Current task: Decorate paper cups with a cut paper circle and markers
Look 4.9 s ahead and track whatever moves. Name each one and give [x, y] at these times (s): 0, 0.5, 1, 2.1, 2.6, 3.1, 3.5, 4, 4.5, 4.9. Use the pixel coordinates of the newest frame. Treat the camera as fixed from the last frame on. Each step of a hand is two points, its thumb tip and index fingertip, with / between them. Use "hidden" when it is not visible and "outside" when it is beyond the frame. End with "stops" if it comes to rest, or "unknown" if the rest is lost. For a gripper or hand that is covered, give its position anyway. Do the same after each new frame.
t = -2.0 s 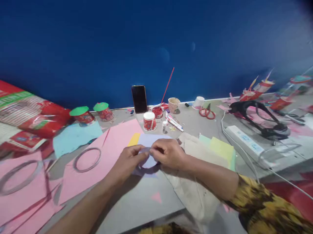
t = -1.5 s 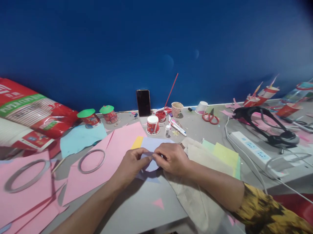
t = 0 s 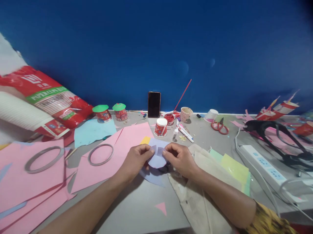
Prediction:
left hand: [158, 150]/[154, 157] [160, 154]/[160, 154] [159, 154]/[158, 155] [155, 156]/[160, 150] [154, 155]/[161, 156] [155, 159]/[162, 159] [156, 159]/[163, 160] [157, 150]/[159, 154] [157, 153]/[158, 159] [158, 153]/[159, 157]
right hand: [164, 153]/[164, 156] [161, 155]/[164, 159] [158, 158]/[162, 156] [165, 158]/[164, 159] [166, 155]/[164, 159] [167, 158]/[163, 161] [166, 158]/[160, 159] [165, 153]/[169, 158] [164, 154]/[168, 160] [164, 155]/[168, 161]

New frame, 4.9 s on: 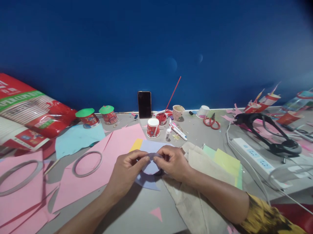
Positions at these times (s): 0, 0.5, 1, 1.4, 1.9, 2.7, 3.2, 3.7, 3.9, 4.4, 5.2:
lavender paper circle: [151, 164] [151, 164] [151, 165] [151, 167] [153, 165] [146, 167] [146, 173] [151, 161] [152, 162] [148, 162] [145, 157]
left hand: [150, 157]/[151, 161] [151, 157]/[151, 160] [151, 157]/[149, 163] [150, 159]/[150, 164] [152, 156]/[151, 163] [152, 169]/[156, 167] [150, 167]/[158, 166] [149, 160]/[153, 156] [152, 160]/[154, 157] [150, 156]/[150, 159] [147, 153]/[147, 155]
right hand: [156, 157]/[161, 163] [155, 158]/[162, 164] [154, 160]/[162, 165] [154, 159]/[154, 163] [156, 156]/[159, 161] [157, 172]/[150, 172] [163, 175]/[151, 178] [157, 154]/[159, 161] [155, 156]/[158, 160] [153, 154]/[155, 159] [156, 152]/[157, 160]

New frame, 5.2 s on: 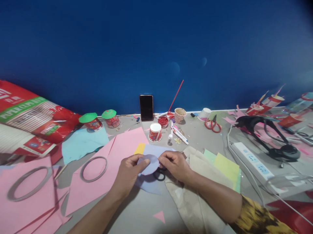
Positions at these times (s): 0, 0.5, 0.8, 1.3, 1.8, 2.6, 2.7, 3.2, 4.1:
lavender paper circle: [149, 164] [147, 161] [147, 161] [140, 159] [139, 157] [150, 153] stops
small white glue bottle: [170, 138] [170, 138] [170, 138] [170, 138] [170, 138] [169, 142] [168, 145] [159, 147] [161, 145]
left hand: [151, 161]/[150, 162] [149, 156]/[149, 160] [149, 155]/[149, 159] [146, 157]/[144, 153] [145, 157]/[143, 153] [151, 154]/[152, 149] stops
right hand: [159, 158]/[160, 167] [158, 160]/[156, 164] [155, 170]/[147, 167] [157, 168]/[160, 166] [171, 146]/[174, 147] [169, 145]/[166, 143] [167, 146]/[165, 144] [158, 151]/[156, 150] [160, 147]/[159, 144]

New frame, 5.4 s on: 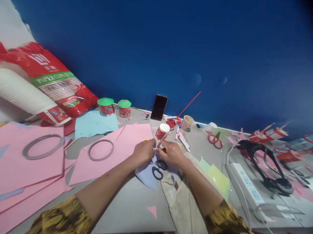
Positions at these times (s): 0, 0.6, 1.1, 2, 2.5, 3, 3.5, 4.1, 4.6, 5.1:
lavender paper circle: [155, 152] [156, 150] [154, 153] [156, 149] [156, 150] [156, 150] [156, 149] [160, 147] [158, 142] [158, 148]
small white glue bottle: [161, 148] [166, 145] [161, 147] [168, 143] [164, 146] [165, 146] [182, 132] [177, 136] stops
left hand: [153, 150]/[154, 148] [153, 147]/[155, 149] [153, 149]/[154, 148] [153, 148]/[155, 149] [154, 148]/[155, 149] [153, 148]/[155, 148] [152, 145]/[154, 146] [157, 144]/[158, 142] [157, 142]/[155, 138] [158, 141]/[156, 144]
right hand: [159, 149]/[158, 147] [164, 146]/[163, 144] [157, 150]/[158, 148] [166, 142]/[165, 143] [162, 147]/[164, 147] [162, 149]/[162, 148] [184, 135]/[181, 134] [174, 140]/[176, 140] [182, 137]/[182, 135] [164, 147]/[167, 151]

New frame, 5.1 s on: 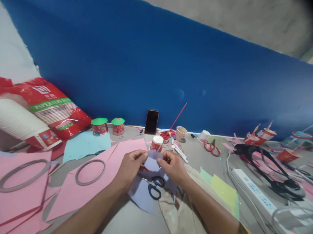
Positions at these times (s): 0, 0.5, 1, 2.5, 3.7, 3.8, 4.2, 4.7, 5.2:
lavender paper circle: [153, 161] [152, 165] [152, 167] [153, 170] [154, 161] [154, 162] [155, 160] [152, 155] [154, 155]
left hand: [151, 154]/[150, 157] [152, 157]/[151, 161] [153, 160]/[152, 162] [154, 168]/[150, 177] [151, 162]/[153, 151] [150, 162]/[153, 153] [152, 154]/[153, 151] [153, 156]/[147, 146] [156, 158]/[154, 159]
right hand: [159, 159]/[162, 164] [157, 162]/[161, 166] [155, 165]/[160, 168] [157, 163]/[158, 168] [165, 158]/[159, 160] [165, 159]/[159, 161] [166, 158]/[161, 161] [154, 163]/[153, 161] [153, 163]/[154, 164]

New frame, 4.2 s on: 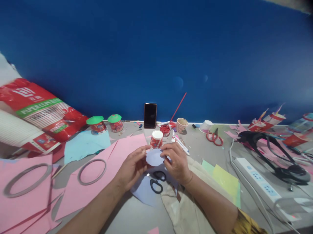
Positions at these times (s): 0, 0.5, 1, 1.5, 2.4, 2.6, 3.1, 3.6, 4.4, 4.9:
lavender paper circle: [155, 157] [151, 152] [153, 152] [153, 154] [154, 158] [147, 164] [145, 163] [145, 161] [149, 166] [149, 164]
small white glue bottle: [173, 140] [173, 140] [173, 140] [173, 140] [173, 140] [173, 140] [173, 143] [163, 145] [155, 158] [154, 156]
left hand: [151, 152]/[151, 148] [152, 154]/[146, 143] [154, 156]/[154, 156] [154, 157]/[152, 155] [140, 148]/[145, 149] [145, 149]/[152, 153] [147, 155]/[151, 152] [148, 152]/[150, 149] [155, 155]/[154, 153] [152, 155]/[155, 154]
right hand: [166, 154]/[160, 158] [153, 161]/[152, 158] [152, 162]/[153, 161] [152, 163]/[154, 160] [156, 159]/[157, 162] [147, 169]/[151, 166] [174, 143]/[174, 138] [161, 150]/[160, 149] [153, 161]/[154, 155] [152, 160]/[156, 158]

